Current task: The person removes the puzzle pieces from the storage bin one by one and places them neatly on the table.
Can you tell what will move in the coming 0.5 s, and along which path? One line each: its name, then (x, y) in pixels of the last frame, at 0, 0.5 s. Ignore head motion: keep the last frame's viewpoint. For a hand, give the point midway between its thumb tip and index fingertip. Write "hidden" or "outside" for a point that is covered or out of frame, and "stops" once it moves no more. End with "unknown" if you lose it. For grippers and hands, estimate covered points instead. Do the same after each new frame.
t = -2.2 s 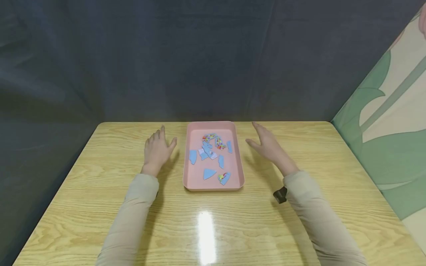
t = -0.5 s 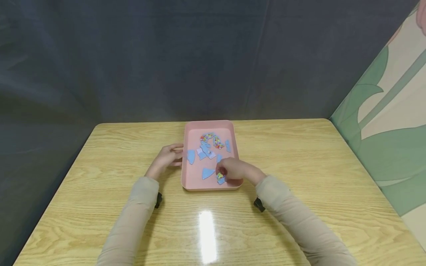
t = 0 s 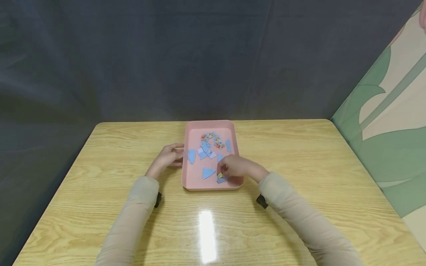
blue puzzle piece with yellow flower: (221, 178) (229, 142)
right hand: (226, 175) (237, 140)

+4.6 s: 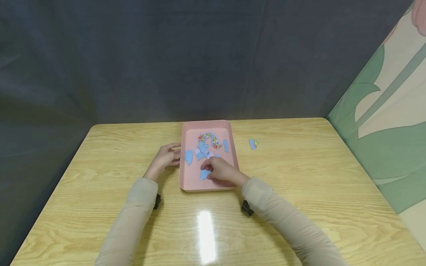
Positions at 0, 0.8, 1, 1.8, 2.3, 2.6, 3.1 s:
blue triangular puzzle piece: (205, 174) (206, 161) (214, 149) (260, 137) (267, 140) (269, 142) (269, 144)
right hand: (209, 174) (212, 158) (222, 146) (269, 136) (277, 138) (278, 141) (279, 137)

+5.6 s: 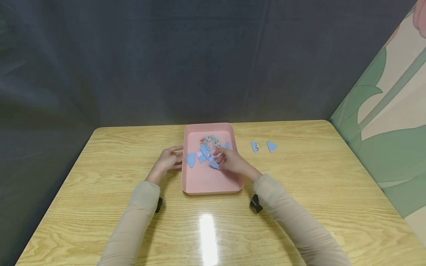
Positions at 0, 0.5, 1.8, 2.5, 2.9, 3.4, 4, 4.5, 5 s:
narrow blue puzzle piece: (214, 165) (218, 150) (279, 141) (285, 145) stops
right hand: (222, 162) (225, 151) (286, 142) (292, 146) (294, 146) (277, 135) (236, 138) (223, 150) (216, 155)

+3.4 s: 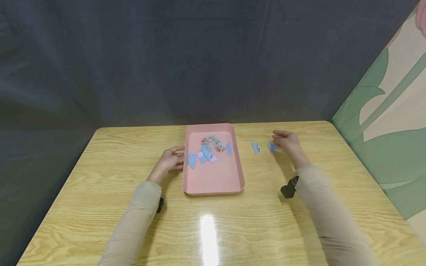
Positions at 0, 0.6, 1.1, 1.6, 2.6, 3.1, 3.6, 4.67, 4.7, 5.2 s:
long blue puzzle piece with lilac end: (209, 155) (209, 155) (209, 155) (209, 155) (208, 156) (209, 156) (220, 143) (263, 139) (264, 139) (282, 140)
right hand: (278, 135) (237, 138) (224, 150) (217, 156) (214, 158) (216, 158) (227, 145) (269, 142) (270, 142) (289, 144)

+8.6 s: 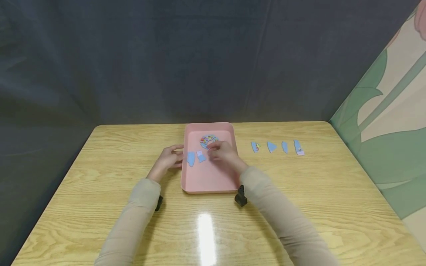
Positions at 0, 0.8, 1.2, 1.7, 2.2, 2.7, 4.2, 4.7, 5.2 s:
short blue and lilac puzzle piece: (201, 157) (200, 156) (201, 155) (201, 155) (209, 146) (233, 136) (305, 139) (310, 145) (310, 147)
right hand: (214, 152) (205, 155) (205, 156) (207, 153) (213, 146) (239, 136) (310, 140) (315, 146) (318, 149)

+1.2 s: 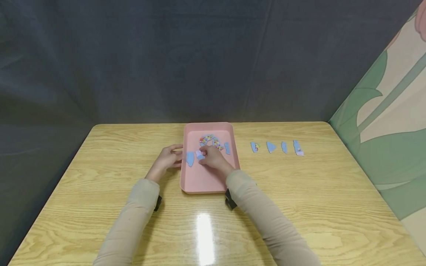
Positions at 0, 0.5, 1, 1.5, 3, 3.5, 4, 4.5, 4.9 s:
short blue and lilac puzzle piece: (200, 155) (200, 155) (208, 146) (232, 137) (305, 140) (309, 146) (310, 148) stops
right hand: (204, 156) (206, 153) (212, 146) (238, 136) (310, 141) (315, 147) (317, 150) (316, 145) (285, 132)

